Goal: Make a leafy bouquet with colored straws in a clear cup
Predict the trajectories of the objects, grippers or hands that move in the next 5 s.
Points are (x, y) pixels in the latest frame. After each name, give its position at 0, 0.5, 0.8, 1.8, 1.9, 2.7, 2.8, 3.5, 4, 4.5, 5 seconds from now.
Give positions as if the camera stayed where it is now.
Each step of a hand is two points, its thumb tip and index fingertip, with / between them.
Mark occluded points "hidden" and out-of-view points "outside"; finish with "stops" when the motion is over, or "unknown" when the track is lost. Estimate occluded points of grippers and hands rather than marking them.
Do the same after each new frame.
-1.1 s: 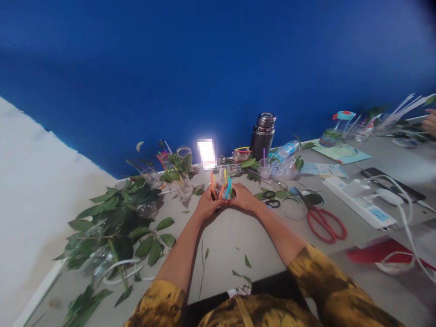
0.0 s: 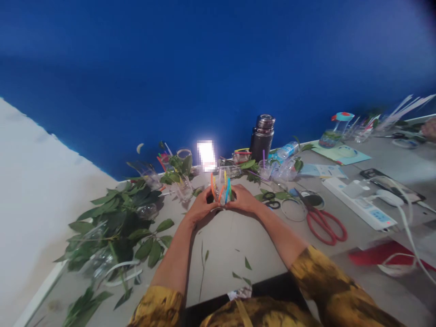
green leafy sprig: (249, 165) (249, 165) (249, 165) (249, 165) (249, 165) (247, 167) (247, 162) (243, 170) (246, 191) (232, 195) (229, 169)
right hand: (224, 206)/(221, 191) (224, 206)/(221, 192) (224, 207)/(221, 192) (235, 198)/(224, 189) (237, 195)/(226, 187) (239, 178)/(241, 168) (241, 178)/(243, 167) (245, 172)/(249, 169) (243, 188)/(243, 183) (241, 193)/(238, 188) (232, 162)/(240, 170)

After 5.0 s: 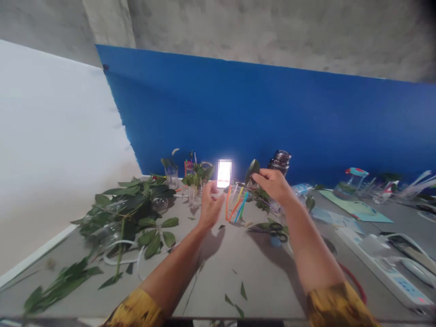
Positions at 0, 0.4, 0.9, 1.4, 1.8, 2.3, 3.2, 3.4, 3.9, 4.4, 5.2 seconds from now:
green leafy sprig: (253, 172) (249, 173) (249, 174) (249, 174) (247, 177) (263, 195) stops
left hand: (224, 193)/(219, 182) (236, 211)/(223, 187) (236, 213)/(223, 190) (236, 213)/(223, 190) (235, 212)/(223, 189) (236, 211)/(223, 190) (202, 174)/(217, 192) (230, 195)/(227, 208) (226, 237)/(226, 241) unknown
right hand: (251, 175)/(256, 185) (248, 175)/(253, 182) (247, 176)/(252, 183) (248, 176)/(253, 183) (246, 179)/(250, 187) (260, 166)/(259, 174) (253, 228)/(247, 228) (239, 236)/(234, 234) (249, 233)/(248, 236) (254, 244)/(254, 248) (245, 235)/(247, 240)

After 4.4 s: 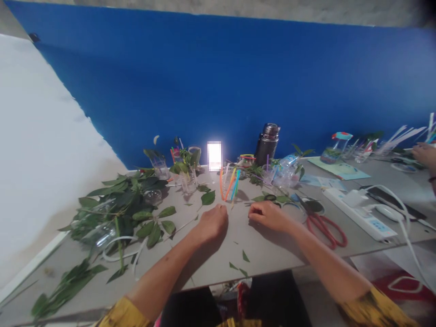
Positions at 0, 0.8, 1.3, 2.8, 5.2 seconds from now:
dried bunny-tail grass stem: (235, 213) (235, 210) (231, 160) (251, 143) (244, 158)
right hand: (251, 216)/(251, 220) (241, 210)/(244, 215) (227, 170)/(228, 172) (247, 149)/(247, 153) (247, 152)/(246, 158)

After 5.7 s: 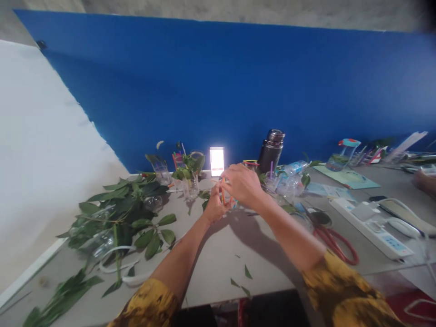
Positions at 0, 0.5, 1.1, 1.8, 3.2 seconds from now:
dried bunny-tail grass stem: (243, 165) (239, 163) (255, 161) (255, 161) (249, 160)
right hand: (224, 180)/(223, 181) (233, 151)/(233, 156) (254, 135)/(258, 142) (251, 137)/(257, 144) (246, 142)/(251, 147)

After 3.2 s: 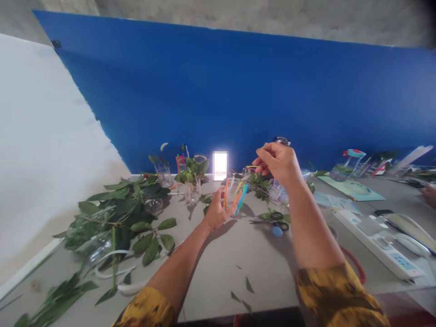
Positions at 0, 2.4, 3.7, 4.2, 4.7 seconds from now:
dried bunny-tail grass stem: (255, 167) (250, 174) (240, 160) (252, 141) (246, 146)
left hand: (235, 208)/(227, 187) (235, 208)/(227, 188) (233, 192)/(235, 200) (229, 199)/(215, 184) (235, 206)/(220, 185)
right hand: (253, 148)/(258, 154) (245, 158)/(251, 165) (237, 181)/(236, 184) (242, 158)/(241, 161) (238, 162)/(237, 165)

